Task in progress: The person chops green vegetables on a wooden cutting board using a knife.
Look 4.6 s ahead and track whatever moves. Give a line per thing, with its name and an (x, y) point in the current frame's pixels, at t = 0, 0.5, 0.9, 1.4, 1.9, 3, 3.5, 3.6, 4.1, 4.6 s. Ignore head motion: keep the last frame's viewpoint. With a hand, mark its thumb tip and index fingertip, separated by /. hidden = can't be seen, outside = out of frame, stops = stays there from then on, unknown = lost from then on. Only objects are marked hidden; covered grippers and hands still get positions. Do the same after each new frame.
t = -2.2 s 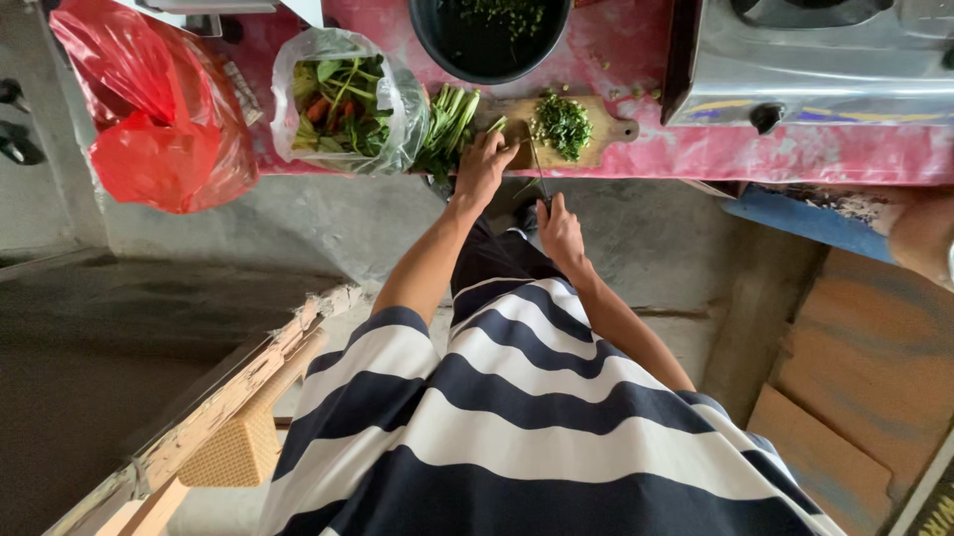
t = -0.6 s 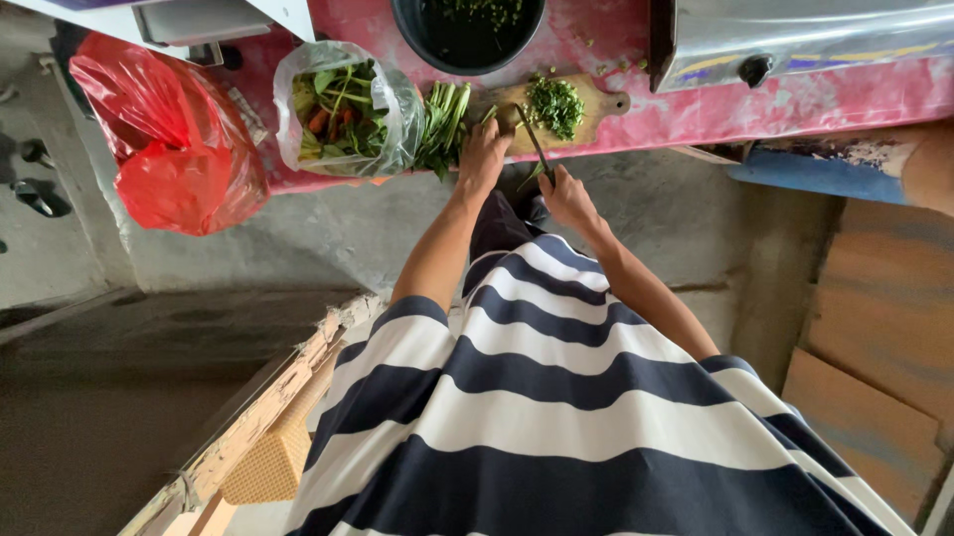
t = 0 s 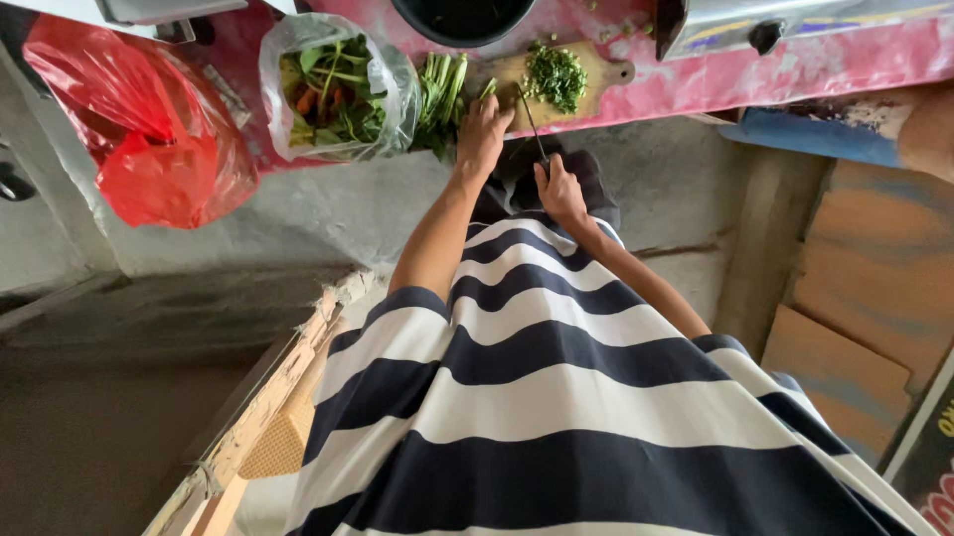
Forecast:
right hand: (537, 167)/(550, 170) (533, 154)/(548, 144) (534, 168)/(543, 165) (541, 179)/(538, 170) (541, 175)/(547, 162) (542, 160)/(545, 145) (546, 171)/(545, 158) stops

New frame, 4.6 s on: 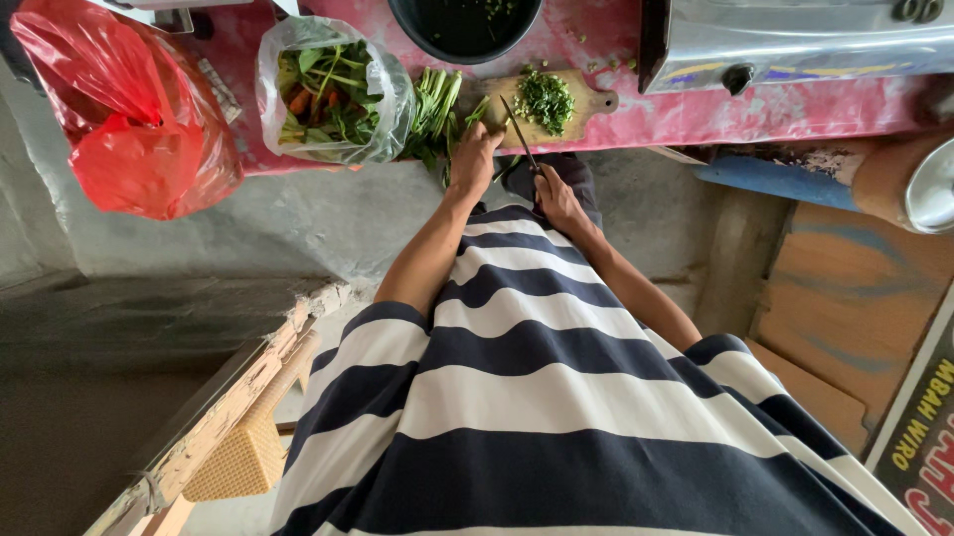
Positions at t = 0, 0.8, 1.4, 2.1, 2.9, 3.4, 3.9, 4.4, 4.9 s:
left hand: (490, 148)/(504, 132) (489, 144)/(503, 127) (493, 143)/(507, 130) (491, 142)/(506, 131) (493, 144)/(504, 135) (488, 147)/(505, 132) (487, 148)/(501, 134) (478, 153)/(498, 138) (466, 155)/(493, 133)
right hand: (539, 179)/(538, 166) (533, 182)/(535, 170) (539, 171)/(541, 157) (541, 183)/(543, 167) (543, 168)/(542, 159) (523, 178)/(529, 167) (526, 175)/(537, 174) (512, 180)/(526, 178) (518, 180)/(529, 183)

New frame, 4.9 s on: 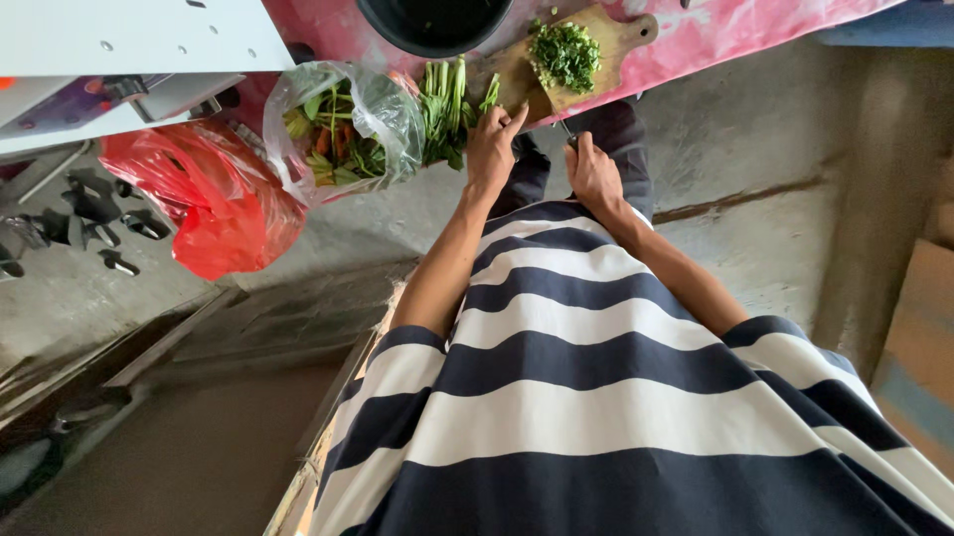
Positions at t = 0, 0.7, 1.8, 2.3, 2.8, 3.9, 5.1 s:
black-handled kitchen knife: (553, 109) (548, 118) (548, 134) (537, 117) (546, 131) (536, 121) (533, 117)
right hand: (566, 148)/(581, 147) (558, 156)/(571, 153) (558, 175)/(576, 176) (544, 151)/(562, 151) (555, 174)/(573, 173) (546, 158)/(564, 158) (543, 158)/(562, 160)

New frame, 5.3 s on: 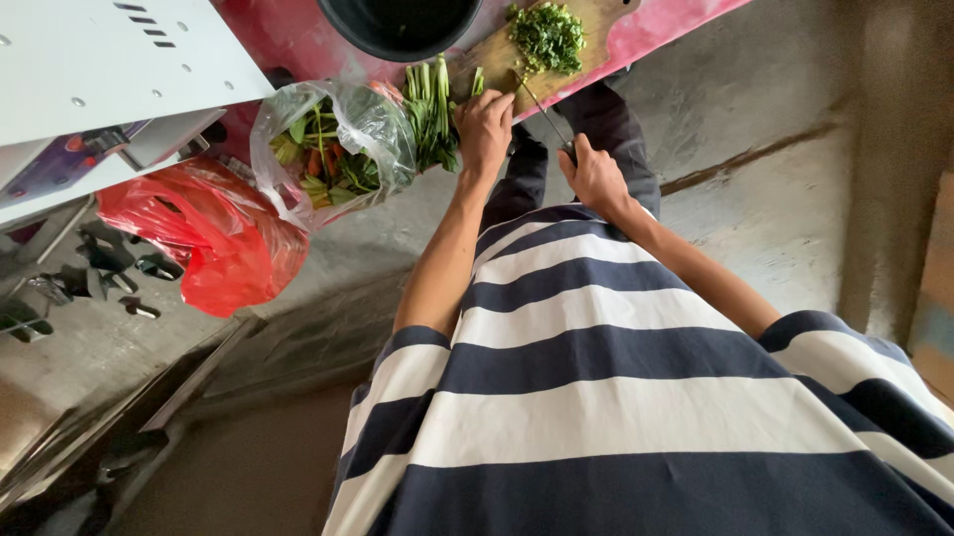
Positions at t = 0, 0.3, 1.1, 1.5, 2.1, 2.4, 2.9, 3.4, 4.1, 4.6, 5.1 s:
black-handled kitchen knife: (544, 113) (535, 103) (535, 103) (531, 96) (525, 93) (523, 88) (513, 78) (534, 87) (545, 95) (539, 92) (545, 86)
left hand: (510, 105)/(511, 96) (512, 106)/(514, 97) (510, 107)/(515, 98) (508, 109)/(514, 100) (511, 109)/(513, 100) (516, 110)/(511, 84) (538, 132)/(558, 107) (523, 120)/(514, 96) (514, 99)/(511, 93) (518, 98)/(516, 89) (516, 110)/(520, 89)
right hand: (560, 155)/(579, 150) (552, 141)/(571, 137) (554, 144)/(573, 140) (547, 139)/(569, 136) (544, 131)/(563, 127) (542, 127)/(561, 122) (549, 132)/(562, 120) (551, 126)/(571, 124) (563, 131)/(587, 135) (556, 131)/(576, 128) (566, 125)/(584, 119)

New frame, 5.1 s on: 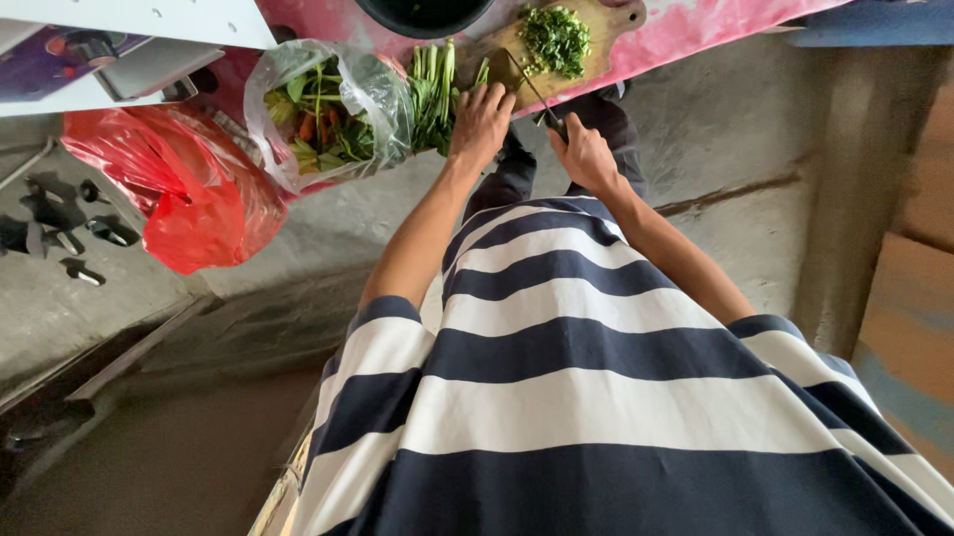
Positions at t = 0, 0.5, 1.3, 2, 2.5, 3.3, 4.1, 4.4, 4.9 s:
left hand: (505, 110)/(511, 90) (517, 87)/(501, 116) (515, 117)/(514, 92) (522, 126)/(520, 95) (517, 134)/(518, 93) (515, 141)/(513, 90) stops

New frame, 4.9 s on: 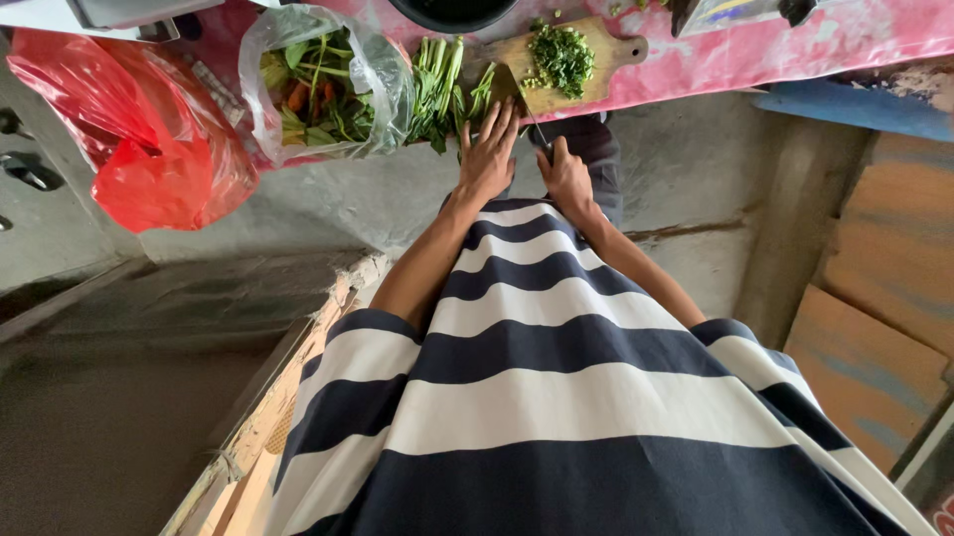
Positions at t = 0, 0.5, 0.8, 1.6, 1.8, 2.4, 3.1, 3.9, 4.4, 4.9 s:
right hand: (537, 153)/(556, 153) (541, 142)/(558, 143) (546, 142)/(564, 148) (546, 166)/(563, 173) (547, 166)/(565, 173) (547, 160)/(565, 163) (552, 166)/(570, 169) (554, 155)/(571, 159) stops

